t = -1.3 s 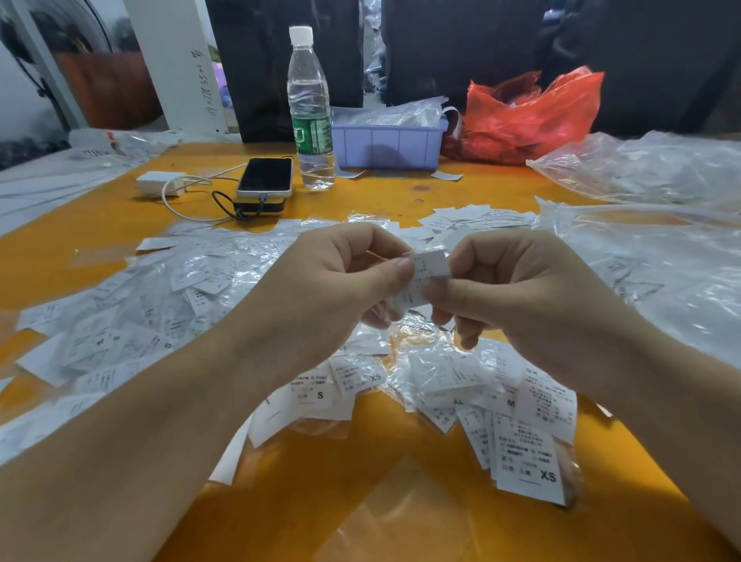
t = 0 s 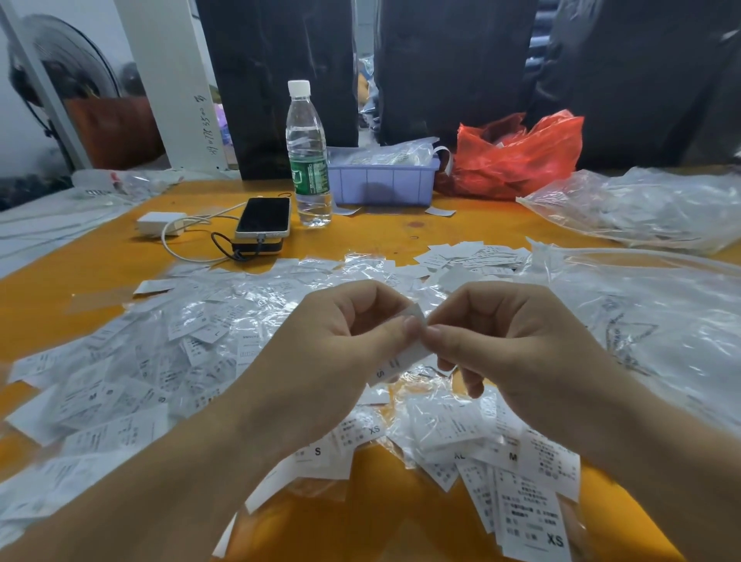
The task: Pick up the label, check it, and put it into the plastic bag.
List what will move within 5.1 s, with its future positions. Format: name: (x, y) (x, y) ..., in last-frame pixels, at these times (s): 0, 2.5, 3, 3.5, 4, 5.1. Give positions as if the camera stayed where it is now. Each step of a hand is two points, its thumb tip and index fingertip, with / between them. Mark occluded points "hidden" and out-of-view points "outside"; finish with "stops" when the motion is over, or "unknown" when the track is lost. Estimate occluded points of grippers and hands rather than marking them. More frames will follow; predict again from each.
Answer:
white size label (M): (401, 350) (518, 401) (508, 391) (506, 398) (520, 401) (510, 403)
white size label (XS): (530, 518) (517, 507) (496, 490) (452, 486) (446, 489) (419, 454)
white size label (XS): (549, 466) (549, 466) (549, 466) (549, 466) (513, 462) (504, 480)
bagged white label (S): hidden hidden hidden (505, 505) (505, 505) (470, 504)
bagged white label (XS): (438, 463) (438, 467) (419, 495) (412, 511) stops
left hand: (432, 314)/(434, 329) (466, 458)/(447, 407) (433, 498)/(426, 438) (444, 420)/(479, 418) (467, 465)/(480, 443) (475, 503)/(465, 417)
right hand: (419, 333)/(423, 345) (492, 508)/(472, 412) (481, 493)/(463, 395) (470, 493)/(471, 404) (493, 502)/(473, 401) (497, 538)/(452, 391)

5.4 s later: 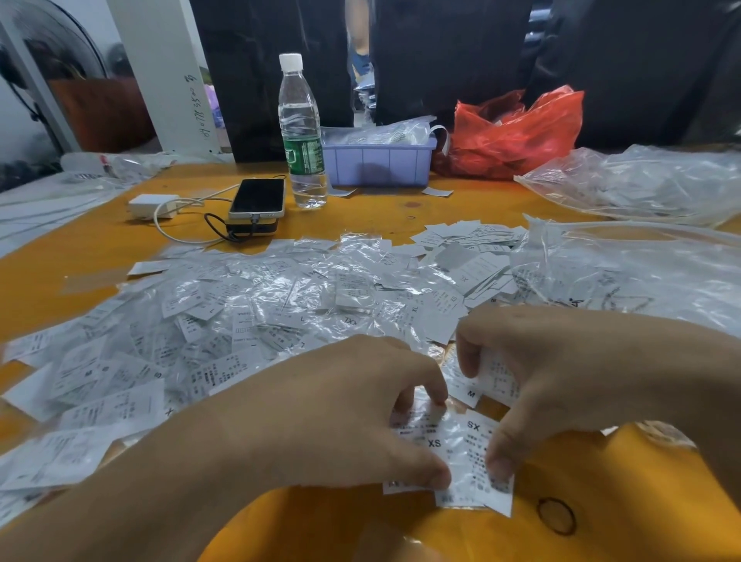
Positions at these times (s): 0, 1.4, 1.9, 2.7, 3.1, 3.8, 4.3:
white size label (XS): (421, 429) (414, 431) (413, 415) (388, 312) (392, 309) (406, 315) (416, 346)
bagged white label (M): (462, 380) (462, 380) (461, 363) (461, 448) stops
white size label (XS): (486, 460) (509, 441) (528, 423) stops
left hand: (475, 484)/(467, 396) (392, 318)/(427, 307) (423, 369)/(450, 390) (398, 313)/(438, 286) (400, 309)/(414, 287) (407, 287)/(406, 278) (413, 275)/(409, 312)
right hand: (478, 510)/(443, 373) (464, 441)/(467, 366) (435, 384)/(456, 359) (437, 441)/(403, 362) (452, 329)/(445, 326) (409, 324)/(405, 333) (422, 348)/(410, 303)

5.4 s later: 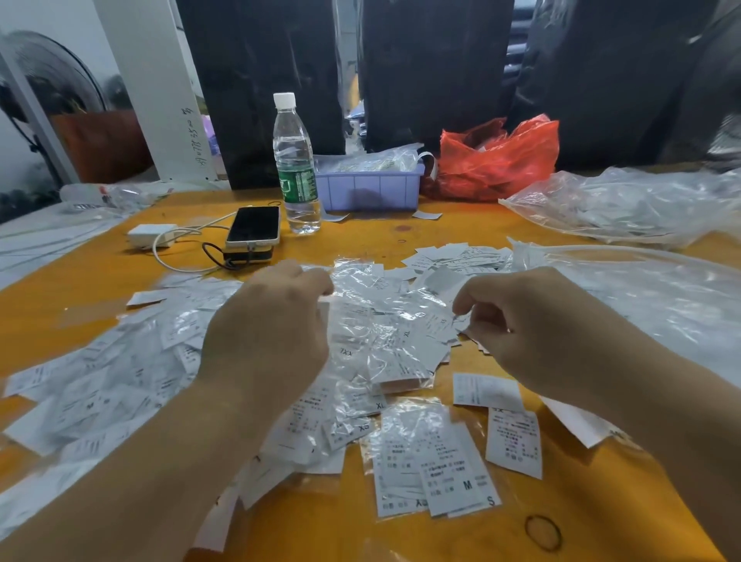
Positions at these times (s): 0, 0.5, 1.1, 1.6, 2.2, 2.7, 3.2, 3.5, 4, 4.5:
white size label (XL): (486, 390) (468, 391) (429, 312) (416, 312) (724, 350) (592, 345) (523, 290) (440, 236) (377, 253) (375, 237)
small clear plastic bag: hidden hidden hidden hidden hidden hidden hidden (442, 243) (423, 249) (421, 268)
left hand: (316, 304)/(332, 287) (417, 360)/(420, 345) (445, 332)/(436, 327) (435, 323)/(433, 316) (525, 298)/(585, 309) (482, 322)/(530, 337) (451, 307)/(501, 299) (450, 258)/(466, 274) (434, 261)/(440, 280) (416, 258)/(426, 268)
right hand: (471, 315)/(446, 307) (464, 379)/(441, 349) (428, 312)/(423, 315) (421, 323)/(410, 292) (614, 346)/(572, 339) (616, 384)/(590, 347) (576, 318)/(558, 280) (460, 251)/(465, 210) (437, 265)/(437, 247) (426, 300)/(419, 308)

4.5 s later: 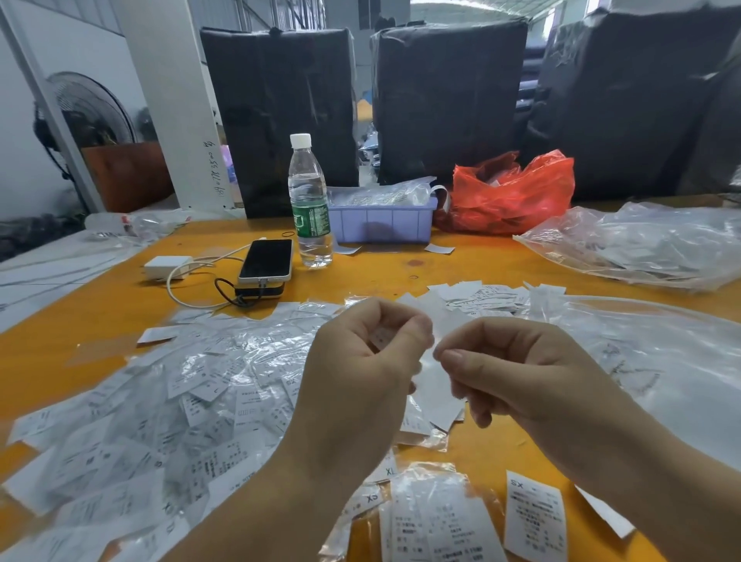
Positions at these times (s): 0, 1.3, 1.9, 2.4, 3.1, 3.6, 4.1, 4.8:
white size label (XL): (386, 337) (441, 346) (450, 323) (477, 298) (466, 316) (463, 328) (461, 342) (444, 338)
small clear plastic bag: (434, 330) (455, 390) (440, 371) (446, 349) (445, 383) (431, 378) stops
left hand: (429, 318)/(440, 331) (465, 360)/(450, 374) (420, 322)/(440, 332) (429, 325)/(426, 335) (474, 365)/(453, 379) (454, 341)/(447, 364) (450, 339)/(445, 364) (453, 333)/(419, 362)
right hand: (440, 367)/(432, 373) (450, 359)/(439, 367) (459, 351)/(459, 347) (490, 307)/(479, 304) (497, 301)/(467, 321) (498, 311)/(466, 321) (480, 325)/(455, 335) (469, 353)/(448, 348)

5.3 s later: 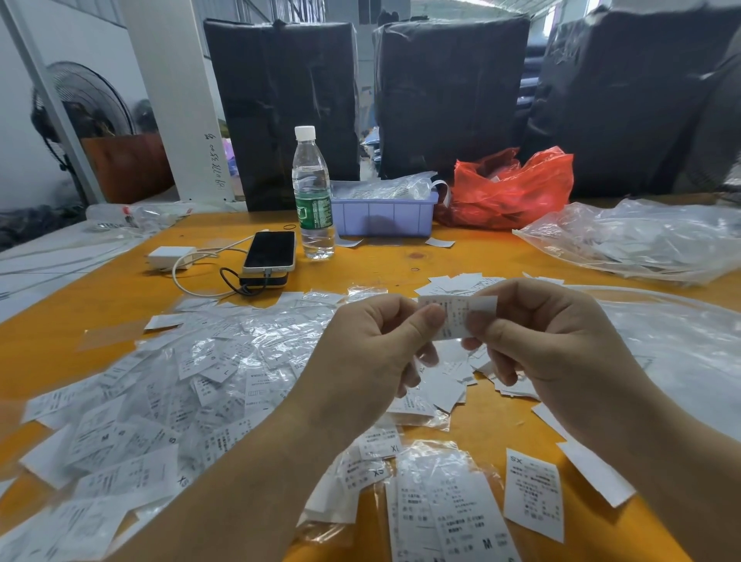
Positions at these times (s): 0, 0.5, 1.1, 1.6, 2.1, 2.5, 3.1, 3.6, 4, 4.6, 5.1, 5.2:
white size label (XL): (456, 315) (466, 302) (482, 290) (462, 312) (469, 330) (475, 346) (492, 328) (488, 328) (485, 340) (493, 318) (493, 307) (493, 307)
small clear plastic bag: (442, 353) (441, 344) (442, 332) (443, 345) (446, 358) (444, 361) (449, 346) (448, 354) (448, 365) (452, 350) stops
left hand: (445, 308)/(444, 331) (435, 293)/(439, 323) (433, 291)/(429, 322) (431, 288)/(429, 326) (446, 302)/(444, 330) (465, 325)/(442, 331) (453, 293)/(456, 335) (444, 321)/(450, 327) (466, 321)/(462, 333) (465, 324)/(458, 335) (462, 326)/(453, 336) (462, 324)/(452, 337)
right hand: (470, 323)/(462, 321) (475, 310)/(468, 309) (490, 297)/(483, 294) (471, 317)/(465, 316) (486, 337)/(473, 338) (453, 361)/(438, 361) (464, 340)/(459, 345) (465, 340)/(457, 342) (458, 351)/(449, 351) (460, 327)/(463, 333) (476, 319)/(466, 313) (477, 321)/(465, 316)

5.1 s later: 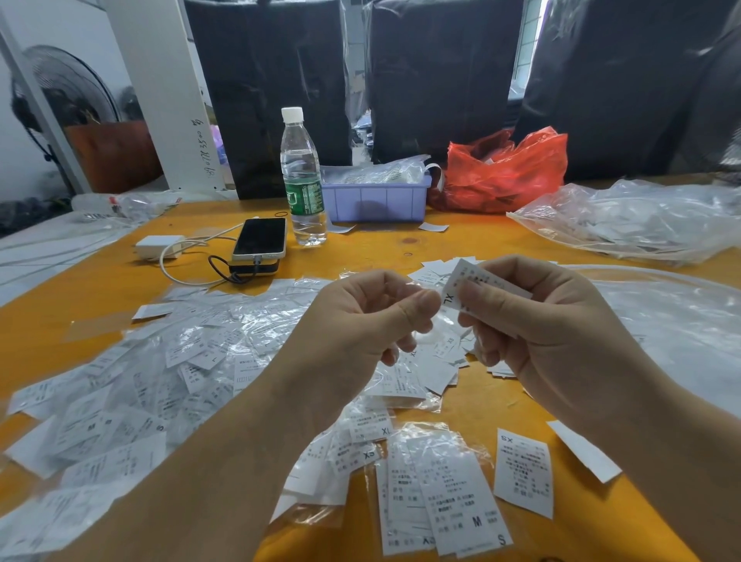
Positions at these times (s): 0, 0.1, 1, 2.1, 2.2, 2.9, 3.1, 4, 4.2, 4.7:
white size label (XL): (482, 285) (481, 285) (487, 286) (466, 323) (463, 325) (474, 305) (477, 291) (463, 339) (461, 340) (464, 325)
small clear plastic bag: (440, 328) (440, 328) (442, 325) (434, 350) (433, 350) (434, 320) (434, 326) (422, 321) stops
left hand: (449, 305)/(441, 316) (449, 303)/(440, 317) (445, 298)/(439, 317) (445, 308)/(439, 312) (445, 308)/(439, 305) (428, 284)/(424, 307) (415, 292)/(426, 308) (429, 310)/(422, 283) (430, 307)/(419, 279) (419, 306)/(431, 262)
right hand: (464, 298)/(454, 292) (465, 299)/(454, 295) (466, 294)/(457, 294) (441, 335)/(427, 327) (440, 342)/(423, 322) (443, 317)/(450, 319) (456, 314)/(456, 301) (440, 358)/(443, 359) (434, 360)/(436, 360) (447, 346)/(446, 349)

